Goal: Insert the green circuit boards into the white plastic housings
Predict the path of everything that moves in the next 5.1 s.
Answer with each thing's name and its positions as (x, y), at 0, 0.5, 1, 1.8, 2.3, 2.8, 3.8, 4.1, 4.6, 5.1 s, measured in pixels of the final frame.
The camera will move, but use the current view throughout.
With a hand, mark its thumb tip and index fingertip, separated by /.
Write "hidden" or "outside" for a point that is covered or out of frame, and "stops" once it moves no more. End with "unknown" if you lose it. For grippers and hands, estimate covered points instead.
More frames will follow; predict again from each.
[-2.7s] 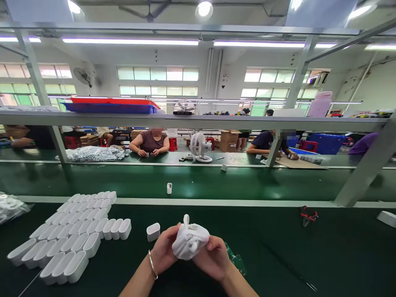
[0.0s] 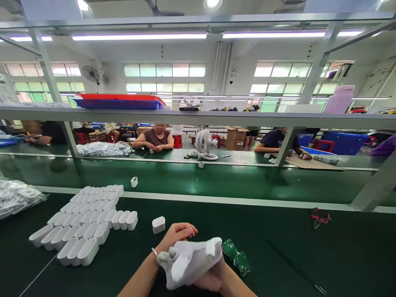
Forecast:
left hand: (195, 226)/(195, 235) (178, 211)/(176, 211) (188, 229)/(185, 222) (205, 241)/(206, 249) (217, 261)/(225, 260) (218, 266)/(229, 272) (222, 265)/(215, 259) (226, 276)/(224, 287) (199, 227)/(198, 239) (212, 241)/(207, 259)

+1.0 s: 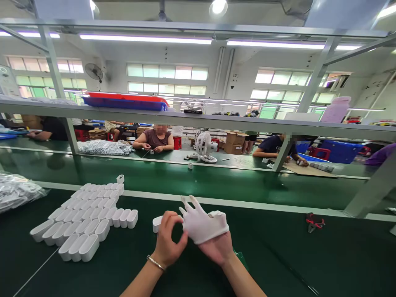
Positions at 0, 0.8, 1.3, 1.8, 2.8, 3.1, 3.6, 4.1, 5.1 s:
left hand: (188, 229)/(186, 221) (204, 240)/(205, 248) (215, 260)/(224, 259) (217, 264)/(228, 270) (220, 264)/(213, 259) (224, 275)/(222, 285) (198, 227)/(197, 239) (211, 241)/(205, 258) (215, 255)/(214, 265)
right hand: (213, 210)/(192, 197) (205, 211)/(199, 198) (206, 211)/(199, 207) (211, 214)/(209, 201) (201, 220)/(204, 202) (209, 208)/(211, 200) (196, 219)/(204, 198) (201, 216)/(218, 198) (203, 215)/(216, 201)

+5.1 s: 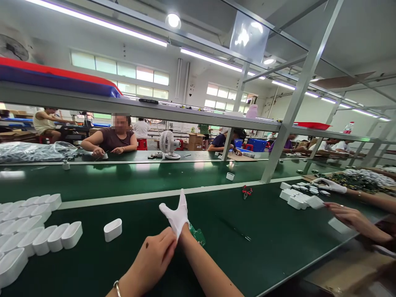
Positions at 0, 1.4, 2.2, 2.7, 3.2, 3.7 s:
left hand: (174, 236)/(175, 247) (175, 232)/(176, 246) (174, 232)/(174, 246) (167, 223)/(167, 235) (171, 228)/(164, 236) (171, 236)/(165, 248)
right hand: (163, 203)/(177, 188) (185, 193)/(181, 180) (172, 201)/(168, 187) (162, 208)/(145, 202) (160, 204)/(174, 189) (163, 211)/(172, 193)

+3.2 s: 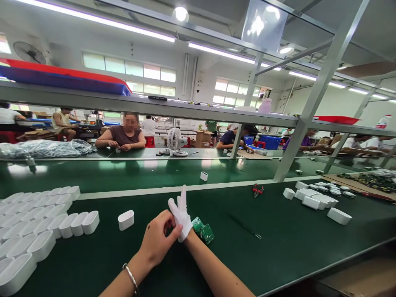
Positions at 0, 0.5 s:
left hand: (180, 221)/(173, 228) (180, 229)/(175, 240)

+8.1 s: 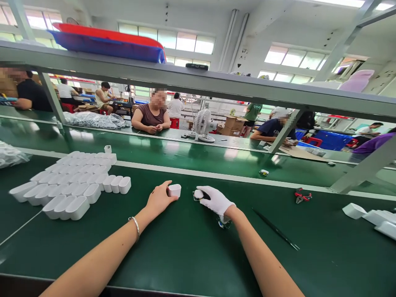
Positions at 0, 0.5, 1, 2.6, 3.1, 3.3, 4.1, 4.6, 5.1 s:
white plastic housing: (174, 191) (175, 195) (174, 194) (179, 198) (177, 201) (178, 200) (180, 202) (182, 196) (176, 195)
green circuit board: (199, 195) (199, 197) (195, 197) (181, 197) (178, 199) (178, 199) (182, 201) hidden hidden
black tweezers: (276, 229) (276, 229) (276, 229) (276, 229) (257, 220) (250, 217) (223, 204) stops
left hand: (175, 196)/(172, 181) (174, 198)/(177, 191) (173, 195)/(175, 185) (187, 200)/(188, 189) (184, 205)/(184, 197) (184, 205)/(184, 197) (183, 202)/(188, 196) (190, 199)/(184, 180) (181, 183)/(183, 195)
right hand: (200, 199)/(195, 189) (201, 202)/(197, 192) (194, 200)/(192, 186) (185, 190)/(180, 188) unknown

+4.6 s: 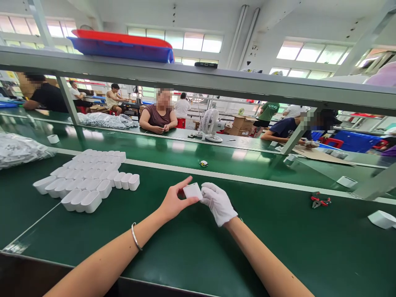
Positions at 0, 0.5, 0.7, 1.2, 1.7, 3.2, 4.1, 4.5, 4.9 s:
white plastic housing: (192, 192) (187, 191) (189, 195) (202, 166) (168, 129) stops
white plastic housing: (134, 181) (134, 181) (134, 181) (134, 181) hidden (166, 180) (173, 184) (177, 184) (178, 183)
green circuit board: (203, 163) (203, 163) (203, 163) (203, 163) (203, 163) (157, 150) (179, 143) (185, 141) (182, 134)
left hand: (199, 198)/(192, 179) (190, 182)/(191, 193) (195, 193)/(191, 186) (155, 184)/(157, 173) (151, 184)/(159, 174) (167, 188)/(167, 176) (179, 189)/(175, 183) (175, 191)/(175, 175) (172, 190)/(180, 174)
right hand: (200, 188)/(198, 183) (194, 191)/(188, 184) (194, 190)/(189, 187) (201, 172)/(203, 177) unknown

